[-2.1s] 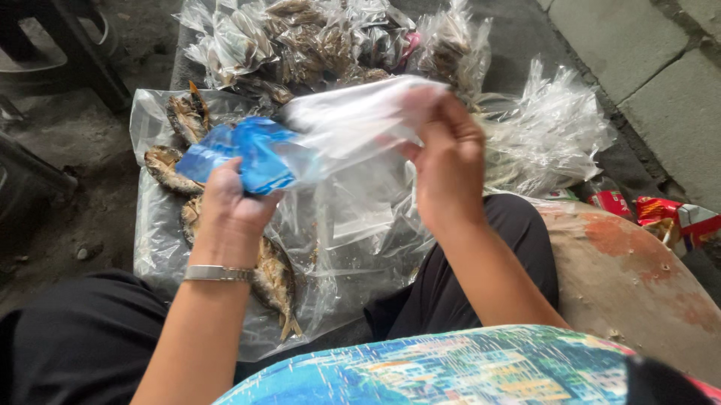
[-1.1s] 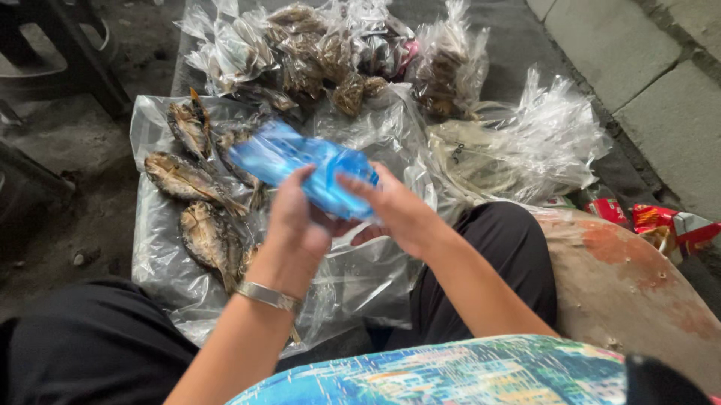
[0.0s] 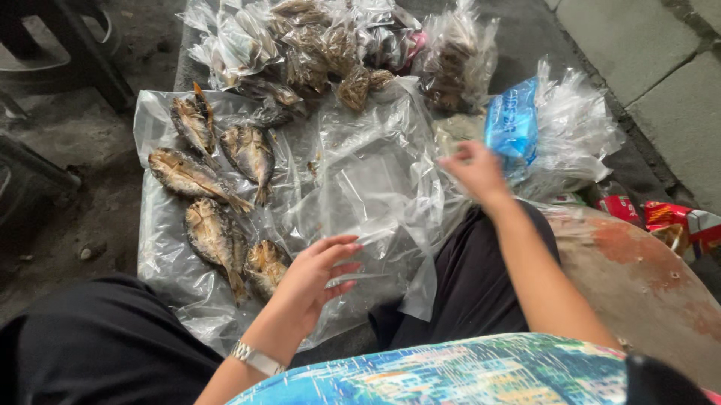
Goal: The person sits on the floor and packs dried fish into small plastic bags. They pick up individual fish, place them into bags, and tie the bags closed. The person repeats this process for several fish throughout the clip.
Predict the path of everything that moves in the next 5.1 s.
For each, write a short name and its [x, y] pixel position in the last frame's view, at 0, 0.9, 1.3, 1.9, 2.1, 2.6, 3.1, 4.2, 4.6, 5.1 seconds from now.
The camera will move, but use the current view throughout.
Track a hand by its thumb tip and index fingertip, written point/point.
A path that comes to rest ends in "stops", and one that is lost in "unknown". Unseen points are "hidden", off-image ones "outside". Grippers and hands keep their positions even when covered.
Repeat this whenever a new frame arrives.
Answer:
small clear plastic bag: [394, 253] [386, 249] [356, 257] [324, 206] [328, 229] [364, 238] [364, 258] [346, 250] [347, 253] [339, 257]
left hand: [350, 245]/[356, 240] [374, 270]/[365, 210] [366, 255]/[359, 214] [252, 193]/[242, 198] [300, 215]/[275, 180] [346, 196]/[349, 196] [353, 211]/[352, 223] [336, 182]/[345, 207] [344, 187]/[338, 221] [338, 160]/[341, 198]
right hand: [445, 163]/[466, 147] [400, 249]/[397, 242] [356, 242]/[351, 234] [412, 191]/[402, 201] [397, 197]/[395, 214] [386, 191]/[381, 204] [364, 174]/[368, 210] [356, 189]/[356, 207] [365, 188]/[354, 204] [351, 179]/[362, 184]

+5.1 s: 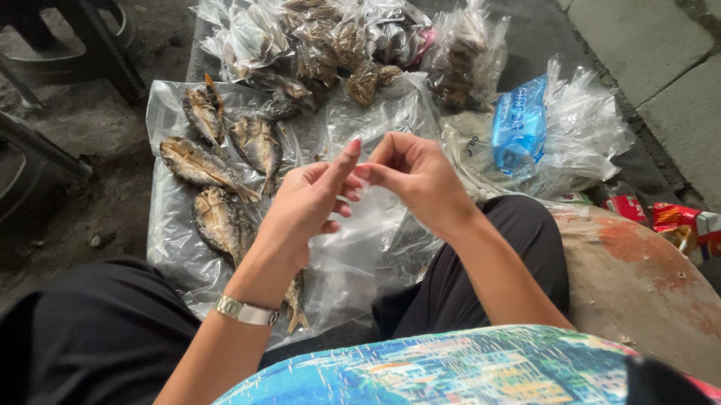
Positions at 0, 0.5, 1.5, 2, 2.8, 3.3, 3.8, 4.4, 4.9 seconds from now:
small clear plastic bag: [351, 242] [382, 242] [405, 260] [398, 261] [372, 234] [374, 218] [383, 211] [362, 204] [352, 199]
left hand: [351, 148]/[352, 188] [362, 169]/[370, 184] [375, 191]/[364, 195] [361, 185]/[354, 191] [367, 184]/[356, 197] [320, 152]/[318, 160] [366, 143]/[362, 161] [326, 143]/[323, 153] [322, 165]/[318, 167]
right hand: [364, 168]/[374, 173] [362, 175]/[366, 169] [366, 166]/[371, 192] [362, 169]/[367, 192] [369, 175]/[371, 157] [380, 165]/[380, 138] [383, 144]/[379, 120] [374, 161]/[369, 161] [368, 165]/[365, 174]

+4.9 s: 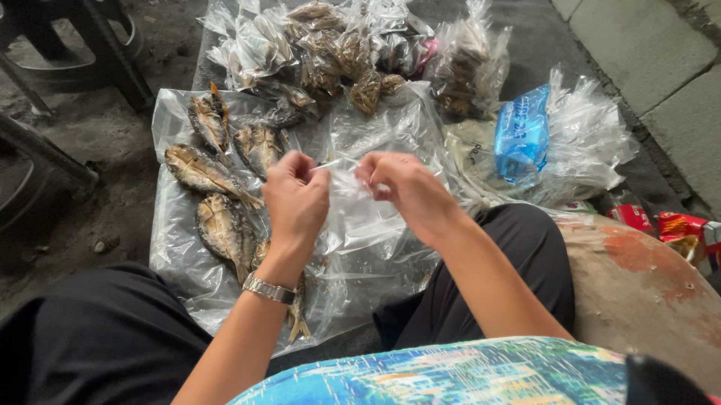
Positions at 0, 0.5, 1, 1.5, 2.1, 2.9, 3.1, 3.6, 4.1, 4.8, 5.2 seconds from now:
small clear plastic bag: [355, 205] [352, 203] [329, 176] [343, 190] [337, 200] [279, 145] [250, 143] [247, 161] [300, 147] [314, 165] [311, 168]
golden dried fish: [293, 295] [293, 295] [293, 295] [293, 295] [293, 295] [293, 295] [293, 295] [306, 266] [338, 190] [353, 181] [347, 172]
left hand: [325, 171]/[321, 173] [340, 167]/[334, 151] [333, 176]/[324, 170] [320, 184]/[311, 165] [302, 186]/[306, 177] [261, 148]/[271, 127] [229, 148]/[233, 124] [229, 168]/[228, 143] [284, 159]/[288, 126] [302, 180]/[317, 149] [303, 174]/[311, 138]
right hand: [371, 171]/[368, 180] [359, 167]/[360, 188] [350, 179]/[352, 187] [359, 192]/[373, 194] [379, 176]/[377, 178] [325, 193]/[331, 192] [286, 271]/[308, 259] [309, 245]/[316, 236] [352, 165]/[336, 173] [346, 166]/[348, 170] [355, 176]/[348, 181]

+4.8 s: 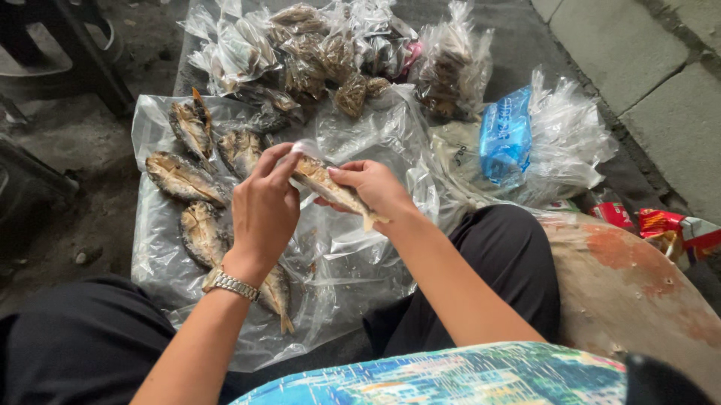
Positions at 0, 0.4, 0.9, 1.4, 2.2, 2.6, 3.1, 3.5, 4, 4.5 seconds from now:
small clear plastic bag: [299, 169] [295, 172] [302, 183] [316, 192] [308, 147] [329, 200] [322, 204] [323, 211] [278, 179] [252, 140]
golden dried fish: [329, 187] [316, 179] [308, 183] [319, 198] [316, 145] [338, 179] hidden hidden [280, 193] [248, 166]
left hand: [286, 185]/[300, 153] [288, 179]/[294, 142] [292, 199]/[308, 158] [307, 207]/[320, 165] [300, 110]/[319, 96] [314, 157]/[327, 146] [327, 219]/[335, 182] [335, 228]/[333, 190] [265, 152]/[278, 129] [228, 106]/[249, 83]
right hand: [332, 169]/[334, 173] [340, 180]/[334, 185] [336, 183]/[335, 185] [321, 178]/[337, 164] [326, 111]/[320, 102] [317, 164]/[316, 160] [331, 207]/[330, 212] [343, 236]/[342, 225] [345, 137]/[331, 135] [285, 324]/[243, 315]

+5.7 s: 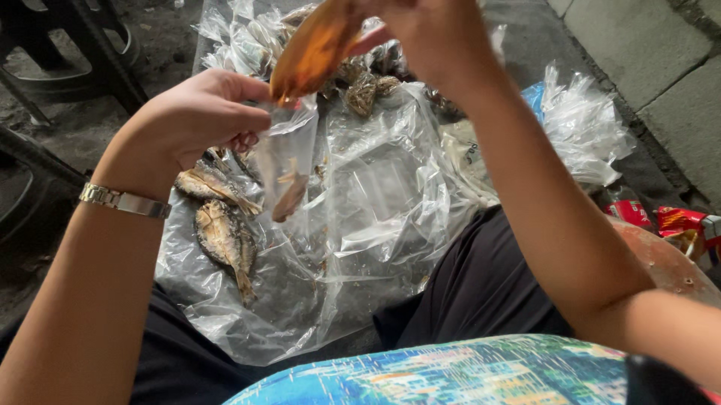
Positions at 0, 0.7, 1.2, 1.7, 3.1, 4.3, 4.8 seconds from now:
small clear plastic bag: [286, 161] [295, 170] [353, 108] [370, 108] [354, 120] [345, 151] [345, 128]
golden dried fish: [288, 194] [289, 200] [353, 152] [353, 130] [326, 195] [319, 227] [334, 214]
golden dried fish: hidden [295, 181] [362, 152] [385, 129] [338, 190] [333, 225] [347, 211]
left hand: [270, 120]/[286, 111] [296, 117]/[307, 106] [356, 199]/[365, 163] [357, 166]/[371, 161] [355, 124]/[374, 151] [352, 169]/[375, 188] [354, 134]/[367, 168]

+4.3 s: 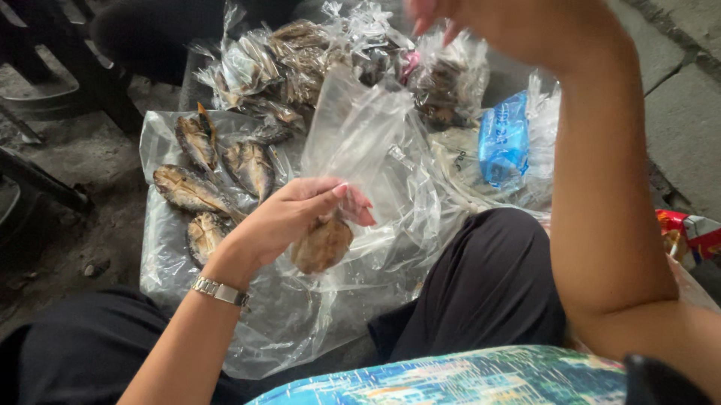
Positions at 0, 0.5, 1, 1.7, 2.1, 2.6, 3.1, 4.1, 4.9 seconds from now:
small clear plastic bag: [338, 169] [338, 147] [335, 154] [322, 228] [316, 227] [377, 67] [480, 81] [343, 161] [347, 194]
golden dried fish: [313, 245] [329, 232] [314, 245] [301, 259] [298, 258] [382, 184] [488, 90] [333, 205] [341, 214]
golden dried fish: [328, 242] [341, 229] [326, 242] [314, 255] [312, 253] [394, 184] [499, 95] [337, 203] [346, 214]
left hand: [346, 186]/[369, 205] [347, 153]/[360, 185] [346, 156]/[362, 187] [344, 152]/[347, 193] [344, 159]/[362, 149] [363, 58]/[365, 44] [403, 36]/[431, 21] [343, 63]/[350, 60] [362, 121]/[345, 122]
right hand: [409, 38]/[403, 40] [404, 25]/[419, 16] [367, 118]/[374, 55] [358, 176]/[338, 136] [381, 128]/[412, 152] [401, 103]/[372, 104] [401, 35]/[387, 45] [363, 76]/[365, 82] [371, 116]/[375, 107]

